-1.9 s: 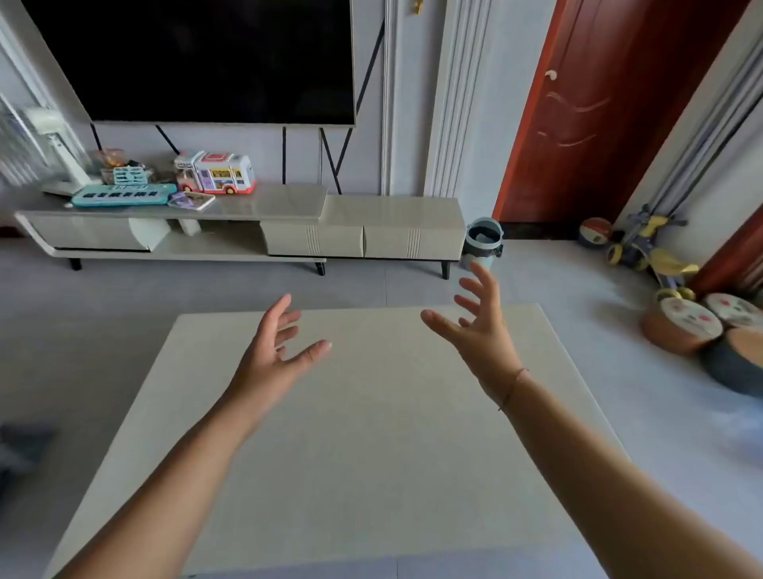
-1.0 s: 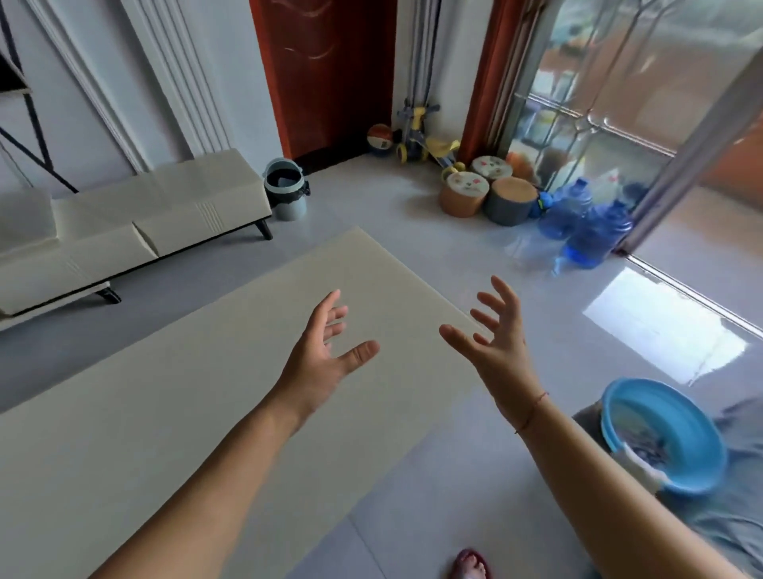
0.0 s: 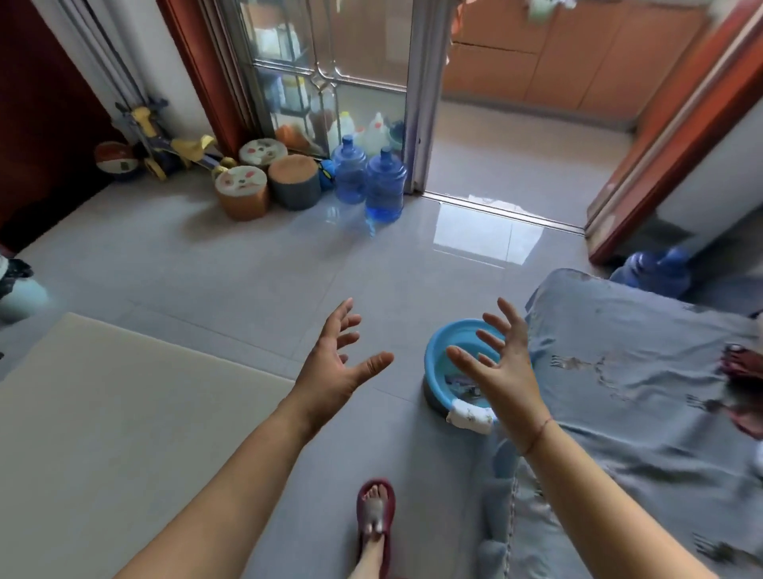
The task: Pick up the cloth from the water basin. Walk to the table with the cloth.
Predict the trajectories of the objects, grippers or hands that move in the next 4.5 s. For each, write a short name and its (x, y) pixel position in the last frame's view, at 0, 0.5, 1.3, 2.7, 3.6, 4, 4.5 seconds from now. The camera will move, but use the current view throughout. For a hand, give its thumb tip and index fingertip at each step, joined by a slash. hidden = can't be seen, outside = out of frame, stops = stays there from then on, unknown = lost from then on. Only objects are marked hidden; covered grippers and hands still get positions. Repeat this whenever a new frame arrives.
white cloth with yellow giraffe print: (471, 417) (471, 417) (471, 417) (473, 415) (456, 283) (385, 256) (189, 376)
left hand: (392, 352)/(354, 295) (482, 260)/(457, 225) (496, 334)/(479, 308) (462, 405)/(460, 415) (437, 279)/(441, 281) (360, 255)/(367, 247) (142, 402)/(148, 383)
right hand: (448, 352)/(490, 296) (507, 279)/(547, 253) (495, 340)/(520, 320) (484, 413)/(485, 416) (470, 283)/(472, 271) (404, 251)/(402, 242) (220, 348)/(212, 342)

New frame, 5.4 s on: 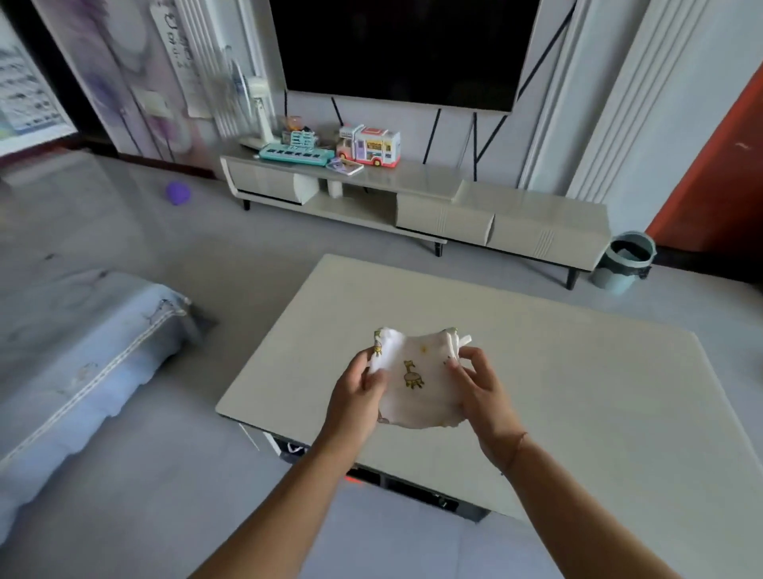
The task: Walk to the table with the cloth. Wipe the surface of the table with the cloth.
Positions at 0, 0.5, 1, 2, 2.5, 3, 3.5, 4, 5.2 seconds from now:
white cloth with yellow giraffe print: (417, 378) (276, 353) (251, 346) (258, 398) (293, 397) (274, 393) (263, 383) (265, 377) (321, 343)
left hand: (383, 374)/(394, 362) (242, 351)/(254, 345) (223, 342)/(236, 335) (236, 395)/(240, 378) (242, 393)/(247, 377) (242, 387)/(240, 373) (238, 390)/(242, 378) (239, 389)/(241, 377) (272, 357)/(275, 344)
right hand: (448, 356)/(445, 361) (307, 339)/(300, 335) (277, 342)/(269, 331) (263, 408)/(280, 391) (276, 396)/(294, 383) (251, 397)/(267, 380) (240, 394)/(247, 378) (249, 381)/(261, 370) (306, 344)/(316, 332)

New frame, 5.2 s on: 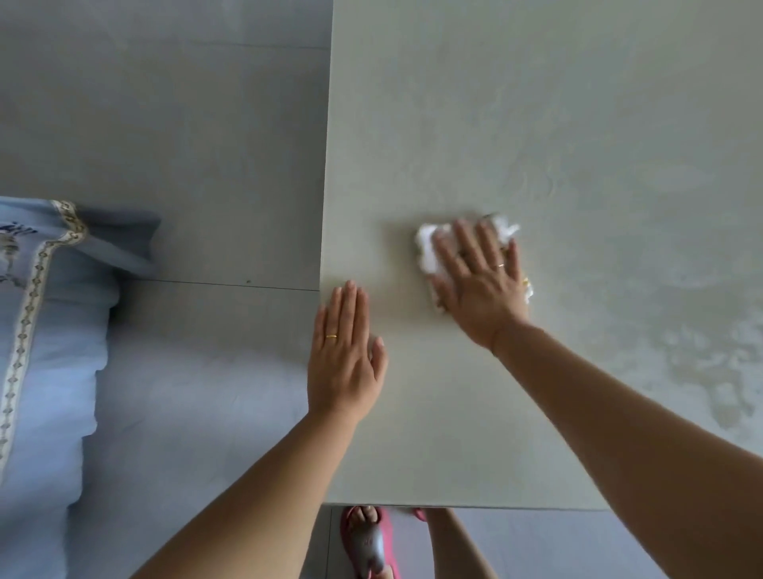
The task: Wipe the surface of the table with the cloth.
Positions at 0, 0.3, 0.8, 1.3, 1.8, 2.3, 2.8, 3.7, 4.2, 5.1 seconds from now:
white cloth with yellow giraffe print: (472, 263) (406, 270) (437, 199) (418, 173) (388, 146) (381, 112) (426, 73) (424, 27) (374, 8) (448, 51)
left hand: (371, 334)/(355, 294) (373, 332)/(356, 298) (374, 338)/(355, 293) (377, 329)/(358, 284) (371, 194)/(341, 165) (374, 197)/(340, 166) (374, 195)/(340, 165) (388, 141)/(348, 112) (388, 143)/(348, 114) (389, 145)/(362, 115)
right hand: (436, 275)/(441, 234) (377, 295)/(366, 253) (401, 214)/(404, 173) (387, 175)/(398, 138) (356, 155)/(360, 118) (357, 134)/(348, 98) (398, 79)/(399, 44) (390, 27)/outside (342, 16)/outside (417, 59)/(429, 21)

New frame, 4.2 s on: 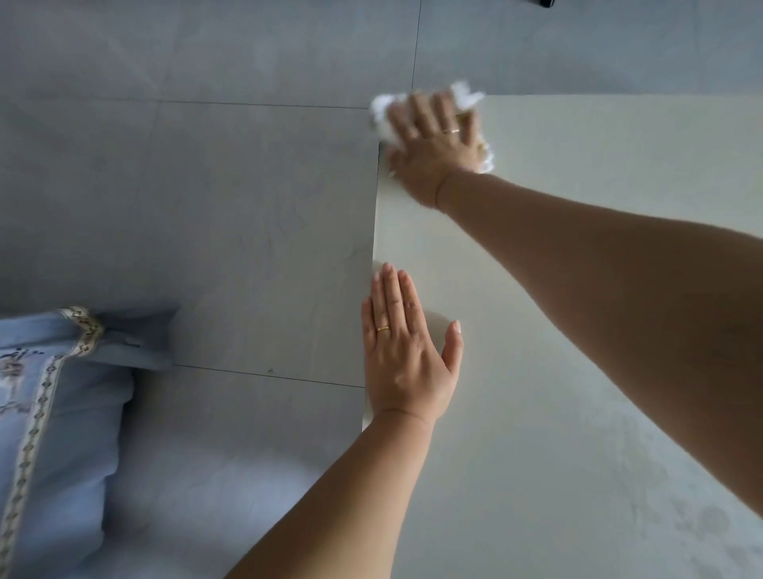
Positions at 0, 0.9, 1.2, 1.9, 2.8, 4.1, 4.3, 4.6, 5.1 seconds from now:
white cloth with yellow giraffe print: (432, 131) (527, 191) (612, 222) (563, 333) (580, 399) (598, 548) (695, 561) outside outside
left hand: (449, 319)/(397, 274) (450, 324)/(415, 275) (450, 326)/(425, 276) (504, 428)/(474, 367) (498, 428)/(469, 366) (517, 546)/(488, 477) (522, 558)/(495, 481) outside outside/(481, 578)
right hand: (391, 144)/(394, 103) (486, 201)/(502, 153) (568, 223)/(595, 179) (524, 350)/(531, 295) (527, 404)/(539, 350) (555, 574)/(547, 505) (642, 544)/(675, 493) outside/(647, 549) outside

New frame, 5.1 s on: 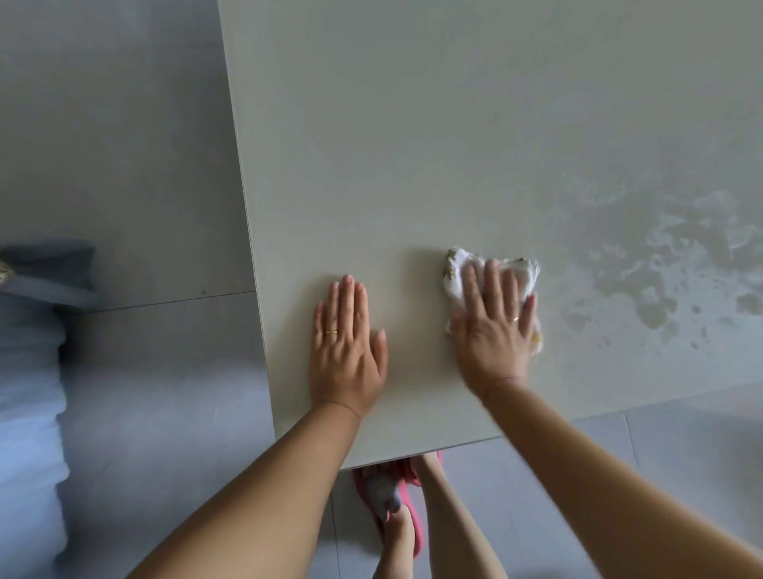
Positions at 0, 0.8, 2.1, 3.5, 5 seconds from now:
white cloth with yellow giraffe print: (492, 302) (503, 377) (584, 361) (536, 265) (549, 151)
left hand: (375, 329)/(353, 289) (373, 350)/(346, 311) (464, 335)/(438, 296) (465, 338)/(440, 300) (460, 229)/(437, 195)
right hand: (463, 306)/(475, 264) (465, 388)/(477, 339) (533, 372)/(552, 324) (511, 286)/(505, 244) (518, 147)/(532, 110)

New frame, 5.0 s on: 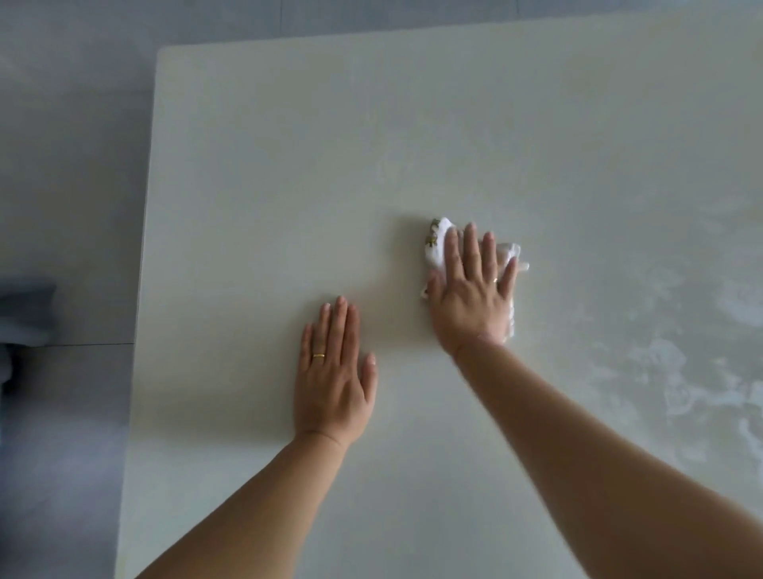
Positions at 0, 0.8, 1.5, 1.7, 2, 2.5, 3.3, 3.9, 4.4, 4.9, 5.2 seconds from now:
white cloth with yellow giraffe print: (472, 276) (462, 221) (401, 188) (438, 163) (419, 140) (436, 113) (419, 61) (451, 49) (473, 73) (468, 147) (527, 159)
left hand: (363, 354)/(346, 310) (366, 340)/(346, 300) (357, 238)/(332, 203) (356, 239)/(330, 202) (357, 239)/(333, 206) (354, 162)/(327, 128) (356, 169)/(330, 134) (355, 172)/(329, 136) (355, 169)/(329, 136) (418, 226)/(390, 191) (438, 260)/(409, 223)
right hand: (438, 269)/(460, 229) (428, 221)/(445, 180) (374, 202)/(366, 162) (403, 155)/(423, 118) (390, 144)/(395, 106) (402, 106)/(420, 71) (389, 55)/(403, 25) (417, 39)/(442, 10) (435, 66)/(459, 35) (434, 148)/(447, 109) (494, 156)/(512, 121)

